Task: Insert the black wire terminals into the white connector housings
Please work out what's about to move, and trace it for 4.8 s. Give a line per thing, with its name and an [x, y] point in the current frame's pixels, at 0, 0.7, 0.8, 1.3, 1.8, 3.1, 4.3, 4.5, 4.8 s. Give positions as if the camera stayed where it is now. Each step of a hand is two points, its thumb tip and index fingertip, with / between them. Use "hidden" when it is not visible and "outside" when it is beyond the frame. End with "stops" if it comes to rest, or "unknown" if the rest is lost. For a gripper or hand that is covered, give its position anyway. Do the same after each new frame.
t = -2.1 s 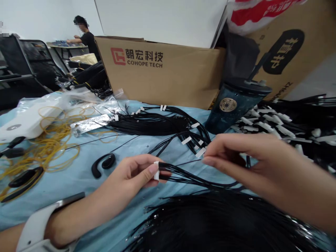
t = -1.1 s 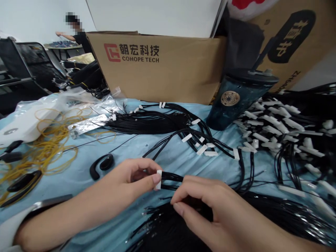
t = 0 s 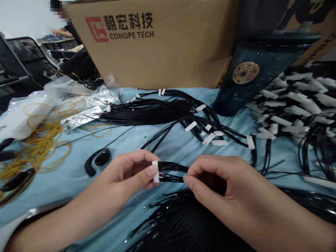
white connector housing with black wires: [156, 172] [157, 173] [157, 174] [157, 177] [157, 178] [160, 181] [157, 175] stops
black wire with metal terminal: [183, 179] [182, 181] [182, 182] [178, 183] [175, 183] [168, 186] hidden hidden hidden
left hand: [167, 168]/[163, 169] [167, 171]/[164, 172] [166, 171]/[164, 172] [163, 173]/[164, 183] [165, 170]/[165, 183] [168, 177]/[169, 186] [170, 174]/[165, 175] stops
right hand: [187, 176]/[189, 198] [188, 180]/[192, 202] [189, 181]/[193, 203] [185, 185]/[188, 201] [183, 182]/[182, 198] [177, 181]/[176, 197] [180, 205]/[186, 222] [179, 210]/[188, 233] [161, 231]/[175, 232]

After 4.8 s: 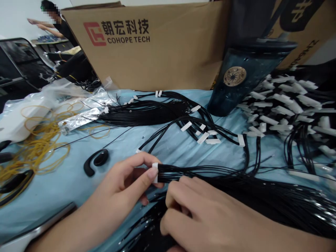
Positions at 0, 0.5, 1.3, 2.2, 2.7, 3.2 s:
white connector housing with black wires: [155, 173] [157, 179] [153, 185] [154, 177] [155, 179] [156, 181]
black wire with metal terminal: hidden [171, 206] [169, 202] [175, 180] [173, 181] [172, 183]
left hand: [164, 170]/[163, 175] [164, 172]/[162, 173] [160, 176]/[160, 180] [162, 169]/[160, 176] [162, 172]/[160, 177] [164, 173]/[162, 178]
right hand: [158, 224]/[171, 225] [176, 200]/[177, 213] [180, 198]/[176, 214] [182, 177]/[189, 199] [179, 177]/[185, 201] [177, 180]/[183, 200]

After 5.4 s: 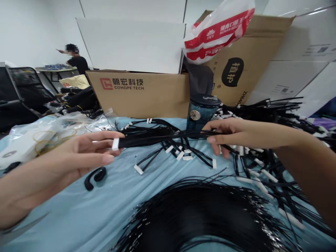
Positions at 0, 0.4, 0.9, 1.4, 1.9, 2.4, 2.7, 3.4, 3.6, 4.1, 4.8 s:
white connector housing with black wires: [116, 144] [141, 171] [144, 176] [145, 180] [146, 181] [142, 177] [143, 176] [145, 180] [145, 183] [147, 188] [147, 185]
black wire with metal terminal: hidden hidden hidden [152, 203] [157, 187] [161, 183] [162, 181] [162, 184] [161, 185] [160, 189] [158, 189]
left hand: [123, 156]/[122, 142] [147, 170]/[141, 180] [148, 175]/[147, 179] [145, 180]/[148, 182] [144, 180]/[149, 185] [148, 174]/[146, 176] [148, 175]/[146, 177] [150, 181]/[150, 182] [152, 183]/[150, 185] [152, 187]/[152, 186] [153, 184]/[153, 186]
right hand: [201, 141]/[206, 145] [209, 144]/[214, 146] [143, 229]/[155, 220] [156, 197]/[155, 206] [160, 185]/[159, 192] [166, 181]/[164, 194] [168, 180]/[168, 193] [168, 183]/[167, 197] [167, 184]/[167, 199] [164, 186]/[169, 199] [162, 187]/[165, 200]

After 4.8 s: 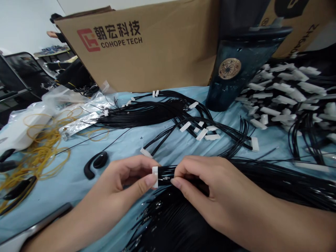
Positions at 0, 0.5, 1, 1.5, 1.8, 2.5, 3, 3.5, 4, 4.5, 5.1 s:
white connector housing with black wires: [155, 177] [157, 180] [153, 170] [155, 171] [156, 172] [157, 173] [158, 178] [156, 174] stops
black wire with metal terminal: [171, 180] [167, 180] [173, 165] [168, 177] [167, 180] [165, 183] [165, 184] [170, 177] [172, 177] [172, 177] [168, 181]
left hand: [164, 176]/[164, 177] [168, 181]/[165, 182] [164, 172]/[158, 178] [162, 172]/[163, 172] [164, 175]/[165, 175] [161, 174]/[164, 176] [162, 176]/[165, 184] [163, 174]/[164, 181] [162, 172]/[164, 175] [164, 175]/[164, 177] [163, 173]/[164, 174]
right hand: [177, 177]/[182, 195] [172, 177]/[176, 193] [180, 160]/[176, 180] [172, 171]/[176, 188] [169, 174]/[176, 188] [163, 181]/[172, 180] [170, 178]/[173, 192] [181, 178]/[173, 188] [181, 174]/[176, 183] [183, 174]/[178, 186] [184, 175]/[176, 191]

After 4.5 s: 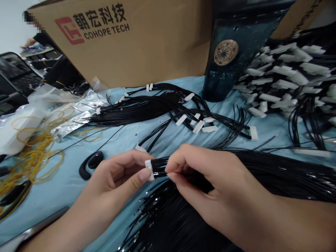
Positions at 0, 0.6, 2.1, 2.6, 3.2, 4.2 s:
black wire with metal terminal: [166, 174] [163, 178] [158, 179] [160, 179] [164, 174] [164, 176]
left hand: [159, 172]/[159, 174] [157, 170]/[158, 171] [158, 172]/[164, 175] [157, 171]/[160, 178] [158, 169]/[160, 175] [166, 174]/[160, 176]
right hand: [178, 169]/[173, 183] [179, 171]/[171, 188] [173, 170]/[164, 188] [174, 174]/[168, 190] [178, 174]/[167, 180] [178, 173]/[166, 177]

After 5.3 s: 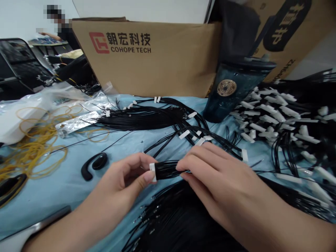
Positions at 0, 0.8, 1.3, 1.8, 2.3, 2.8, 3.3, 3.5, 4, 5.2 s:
black wire with metal terminal: hidden [175, 186] [177, 171] [179, 172] [179, 175] [175, 172] [173, 175] [172, 175] [167, 176] hidden
left hand: [162, 171]/[160, 174] [160, 171]/[159, 172] [161, 170]/[160, 168] [159, 166]/[161, 166] [158, 166]/[159, 167] [159, 170]/[162, 170] [160, 175]/[163, 179] [162, 173]/[165, 177] [160, 175]/[164, 180] [162, 175]/[164, 175]
right hand: [189, 169]/[180, 186] [178, 182]/[177, 197] [183, 171]/[181, 186] [184, 173]/[185, 189] [185, 176]/[187, 192] [181, 172]/[181, 187] [178, 176]/[179, 189] [177, 176]/[179, 190] [170, 174]/[174, 189] [167, 233]/[178, 244]

